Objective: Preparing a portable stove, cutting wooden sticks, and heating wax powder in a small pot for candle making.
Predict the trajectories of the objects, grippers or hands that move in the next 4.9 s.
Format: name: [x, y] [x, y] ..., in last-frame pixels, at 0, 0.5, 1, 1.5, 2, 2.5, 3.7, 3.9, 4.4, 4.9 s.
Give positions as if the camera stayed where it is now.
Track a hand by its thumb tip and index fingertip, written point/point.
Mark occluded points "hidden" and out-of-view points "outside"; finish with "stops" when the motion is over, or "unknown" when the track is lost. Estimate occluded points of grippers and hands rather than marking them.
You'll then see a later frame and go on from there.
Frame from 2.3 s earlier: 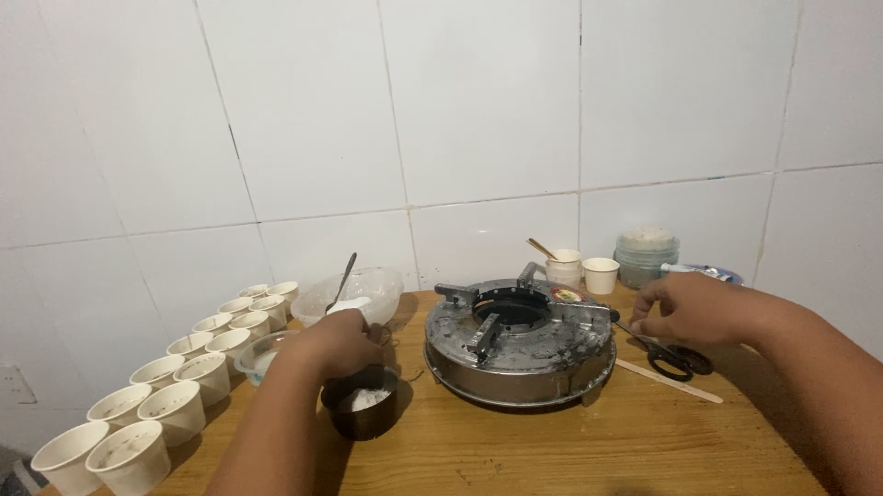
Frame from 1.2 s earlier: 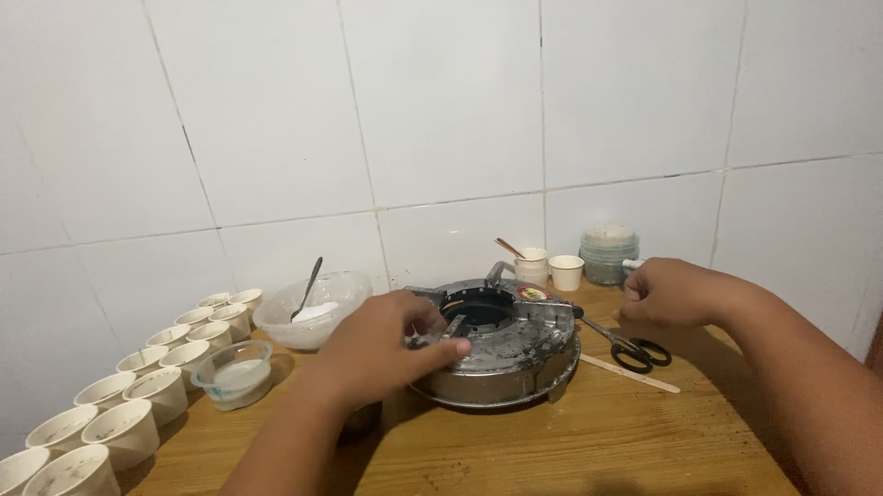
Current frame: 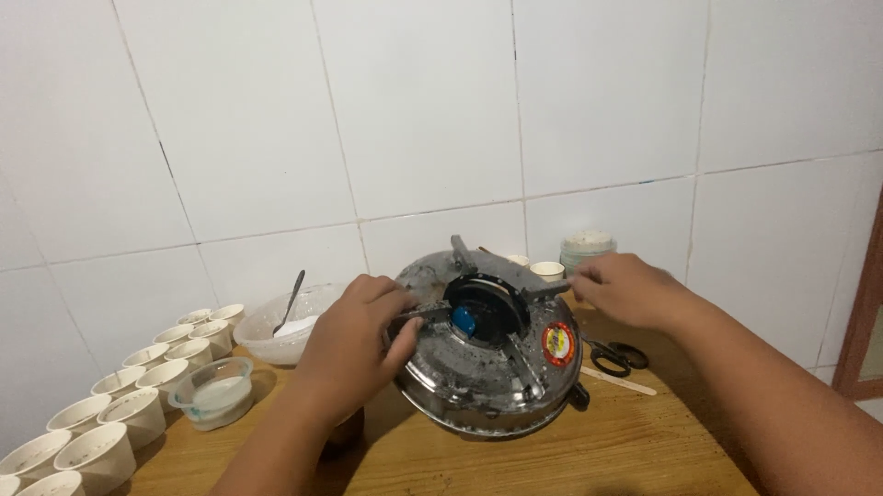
round metal portable stove: [486, 344] [484, 329] [445, 291] [378, 262] [442, 311] [441, 327] [492, 346] [494, 348] [493, 347] [485, 351]
flat wooden stick: [617, 380] [617, 380] [617, 380] [617, 380] [617, 380] [611, 376] [504, 252] stops
left hand: [418, 324]/[422, 304] [418, 318]/[418, 296] [377, 290]/[376, 277] [313, 268]/[310, 258] [389, 300]/[387, 279] [395, 309]/[392, 292] [433, 338]/[421, 342] [433, 339]/[419, 344] [442, 336]/[427, 341] [393, 329]/[375, 330]
right hand: [568, 280]/[587, 307] [583, 331]/[604, 332] [582, 329]/[598, 336] [577, 328]/[589, 334] [581, 361]/[611, 344] [593, 370]/[607, 369] [516, 245]/[513, 256] [528, 253]/[531, 255] [565, 269]/[577, 283] [569, 286]/[585, 295]

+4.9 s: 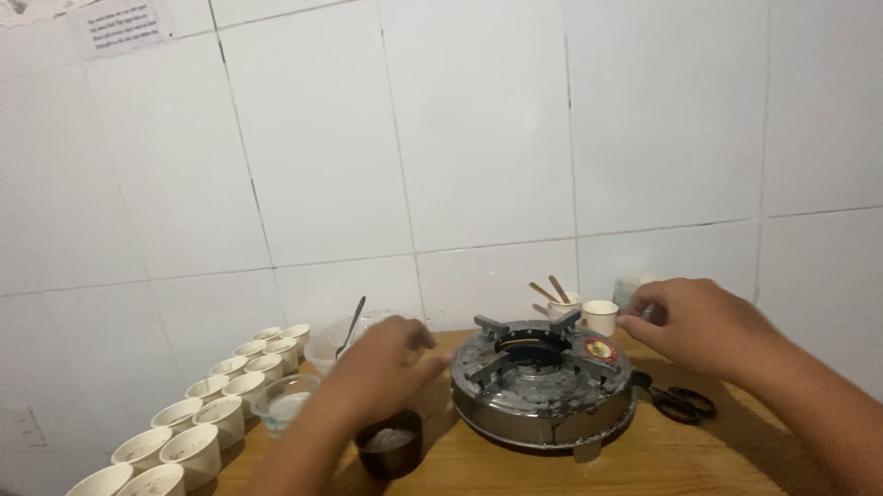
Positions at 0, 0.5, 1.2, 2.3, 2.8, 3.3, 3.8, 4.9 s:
round metal portable stove: [542, 386] [542, 386] [542, 386] [539, 384] [542, 353] stops
white lighter: [684, 313] [684, 313] [684, 313] [665, 288] [632, 272] [627, 310] [575, 315] [586, 321]
small dark pot with wooden handle: [389, 444] [389, 444] [390, 426] hidden [437, 419] stops
left hand: [451, 356]/[432, 355] [294, 390]/[287, 388] [415, 446]/[392, 387] [485, 374]/[462, 386] [482, 313]/[484, 307] [480, 308]/[490, 292] [499, 301]/[499, 288] [498, 307]/[495, 295]
right hand: [624, 324]/[640, 335] [605, 358]/[618, 367] [689, 384]/[715, 404] [674, 291]/[687, 301] [644, 275]/[634, 300] [600, 311]/[627, 317] [565, 322]/[593, 309] [565, 325]/[589, 313]

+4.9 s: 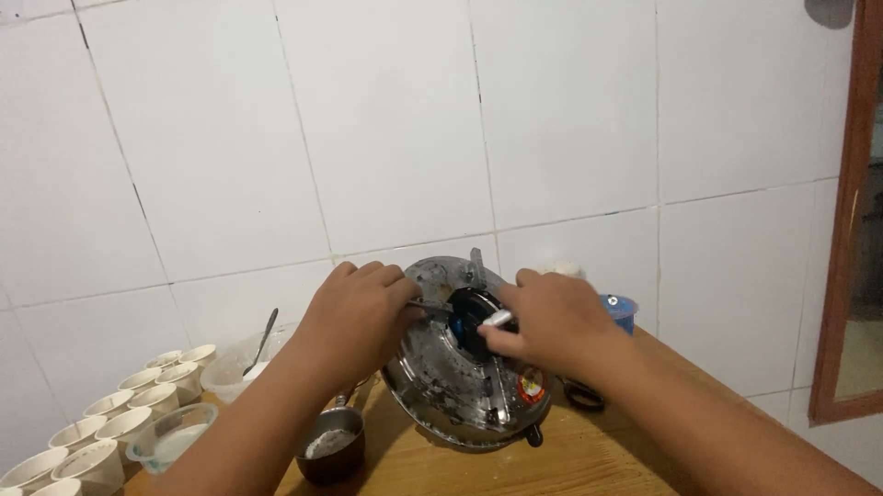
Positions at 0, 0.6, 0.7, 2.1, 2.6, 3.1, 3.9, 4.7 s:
round metal portable stove: [465, 351] [474, 355] [475, 355] [463, 337] [462, 341] [453, 341] [451, 343] [444, 339]
black-handled scissors: [579, 394] [579, 394] [579, 394] [579, 394] [595, 381] [572, 327] [493, 340] [488, 342]
white lighter: [498, 320] [488, 320] [486, 320] [600, 368] [578, 357] [578, 357] hidden hidden
left hand: [417, 311]/[413, 299] [430, 307]/[426, 295] [429, 309]/[425, 299] [400, 317]/[396, 310] [395, 332]/[391, 327] stops
right hand: [484, 324]/[509, 310] [489, 329]/[508, 305] [492, 332]/[507, 306] [579, 371]/[591, 358] [595, 388]/[609, 390] [596, 345]/[589, 340] [516, 362]/[510, 343] [506, 362]/[506, 349]

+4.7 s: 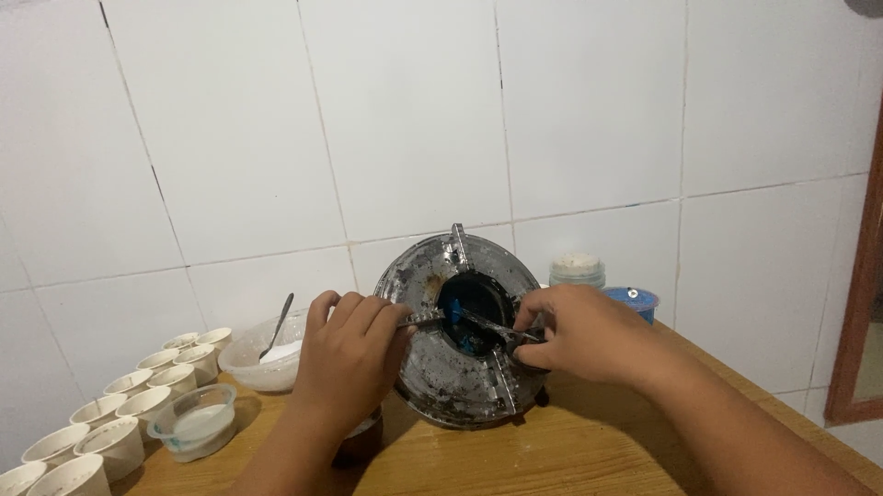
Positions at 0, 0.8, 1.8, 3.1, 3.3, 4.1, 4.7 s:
round metal portable stove: [461, 329] [462, 329] [464, 328] [485, 357] [480, 365] stops
black-handled scissors: [508, 333] [505, 334] [518, 316] [531, 315] [511, 329] [481, 322] [464, 314]
blue fuel chunk: [455, 311] [455, 311] [460, 314] [478, 286] [477, 298] [476, 281] [473, 279]
left hand: [408, 324]/[405, 316] [411, 324]/[407, 316] [407, 329]/[407, 314] [428, 343]/[408, 342] [428, 343]/[409, 336] [482, 351]/[483, 325] [462, 344]/[469, 339]
right hand: [523, 354]/[523, 341] [508, 325]/[514, 348] [515, 297]/[520, 312] [532, 302]/[530, 323] [510, 316]/[501, 328] [479, 332]/[472, 331] [467, 333]/[464, 330]

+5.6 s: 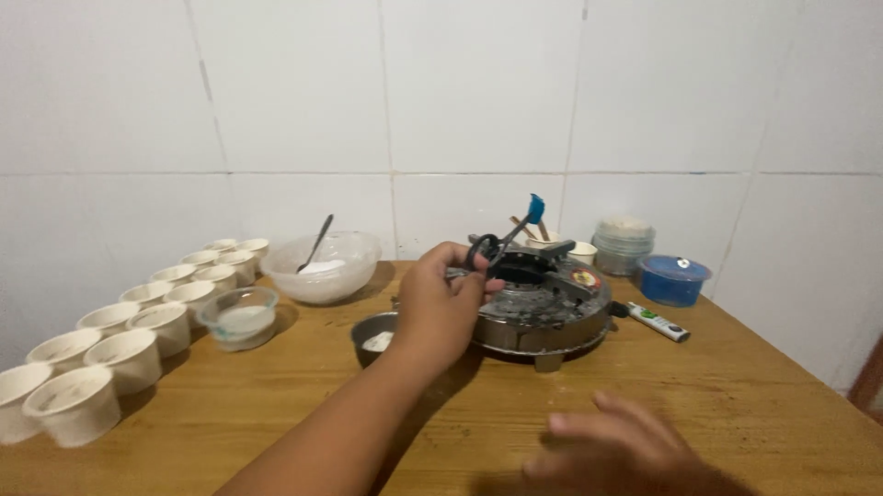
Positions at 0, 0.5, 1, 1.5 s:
blue fuel chunk: [535, 208] [522, 216] stops
right hand: [565, 492]/[544, 428] outside/[540, 465] outside/[563, 456] outside/[574, 452]

